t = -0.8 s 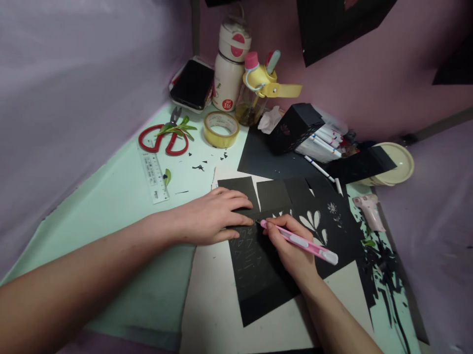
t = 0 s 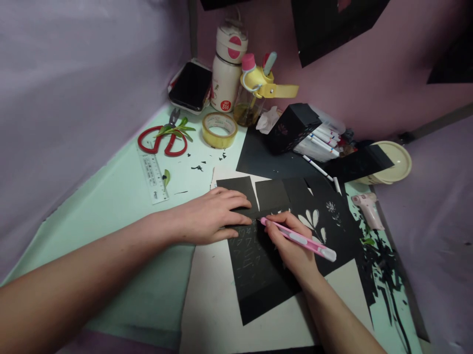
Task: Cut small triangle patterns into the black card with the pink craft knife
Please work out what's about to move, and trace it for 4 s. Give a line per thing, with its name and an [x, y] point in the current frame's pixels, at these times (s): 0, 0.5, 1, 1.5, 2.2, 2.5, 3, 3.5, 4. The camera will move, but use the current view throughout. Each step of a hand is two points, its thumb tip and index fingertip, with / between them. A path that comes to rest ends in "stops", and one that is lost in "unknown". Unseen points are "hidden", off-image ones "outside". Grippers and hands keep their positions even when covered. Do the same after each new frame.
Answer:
pink craft knife: [297, 238] [295, 240] [295, 242] [294, 244] [293, 245] [297, 243] [293, 240] [290, 242] [286, 249]
left hand: [238, 233]/[252, 225] [238, 233]/[251, 224] [238, 234]/[251, 224] [239, 233]/[251, 225] [238, 233]/[251, 224] [238, 233]/[251, 224] [234, 225]/[249, 221] stops
right hand: [266, 221]/[265, 224] [265, 223]/[263, 227] [265, 224]/[263, 226] [265, 224]/[263, 227] [263, 226]/[261, 227] [267, 223]/[266, 226] [264, 225]/[262, 223] [262, 227]/[259, 223] [261, 230]/[256, 228]

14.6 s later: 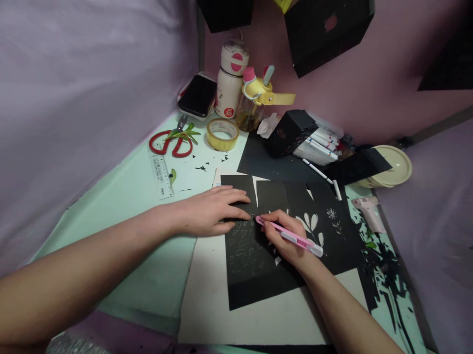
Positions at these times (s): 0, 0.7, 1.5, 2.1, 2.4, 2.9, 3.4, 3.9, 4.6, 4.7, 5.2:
pink craft knife: [288, 236] [299, 235] [285, 275] [281, 281] [272, 288] [271, 291] [281, 288] [278, 284] [279, 284] [278, 285] [273, 287]
left hand: [232, 222]/[250, 221] [234, 223]/[250, 221] [231, 254]/[246, 239] [230, 255]/[246, 240] [231, 254]/[246, 240] [231, 253]/[246, 240] [229, 255]/[247, 240] stops
right hand: [264, 223]/[260, 224] [274, 221]/[271, 215] [261, 250]/[258, 248] [257, 252]/[255, 249] [255, 255]/[250, 252] [255, 255]/[251, 256] [259, 254]/[255, 255] [257, 251]/[255, 249] [256, 253]/[254, 251] stops

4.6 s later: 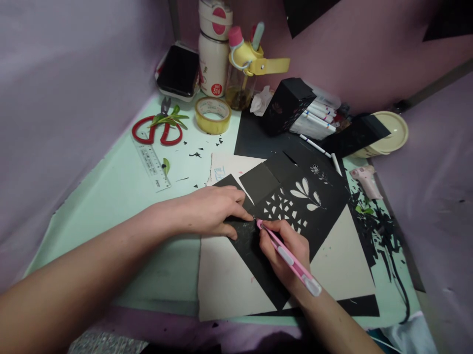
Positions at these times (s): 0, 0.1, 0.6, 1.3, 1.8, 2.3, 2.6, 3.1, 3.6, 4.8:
pink craft knife: [288, 257] [288, 258] [283, 260] [300, 259] [292, 228] [289, 229] [288, 230] [288, 230] [283, 238] [285, 241]
left hand: [234, 237]/[253, 221] [235, 237]/[253, 221] [235, 236]/[253, 221] [235, 231]/[250, 218] [235, 215]/[245, 210] stops
right hand: [263, 232]/[261, 230] [264, 232]/[262, 230] [261, 232]/[259, 232] [269, 234]/[268, 233] [262, 213]/[260, 213] [262, 215]/[259, 216] [261, 215]/[259, 216] [261, 215]/[259, 216] [259, 216]/[256, 218] [260, 217]/[258, 223]

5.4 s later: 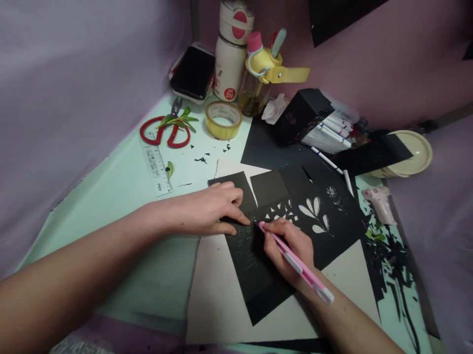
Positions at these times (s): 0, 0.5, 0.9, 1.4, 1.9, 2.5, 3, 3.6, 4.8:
pink craft knife: [295, 261] [298, 245] [296, 242] [295, 240] [296, 241] [294, 239] [304, 232] [325, 254] [322, 257]
black card with cut-out patterns: [285, 228] [285, 228] [285, 227] [285, 227] [285, 226] [288, 236] [297, 238] [319, 273] [325, 269]
left hand: [236, 232]/[249, 224] [237, 229]/[250, 225] [236, 228]/[250, 225] [235, 228]/[250, 225] [235, 228]/[249, 225] [234, 233]/[248, 226] [238, 229]/[248, 213] [266, 261]/[267, 235] [274, 254]/[275, 229]
right hand: [267, 233]/[264, 233] [269, 232]/[262, 226] [271, 229]/[263, 227] [269, 227]/[262, 226] [268, 226]/[262, 228] [270, 228]/[265, 233] [280, 221]/[274, 230] [301, 248]/[291, 251] [301, 246]/[297, 260]

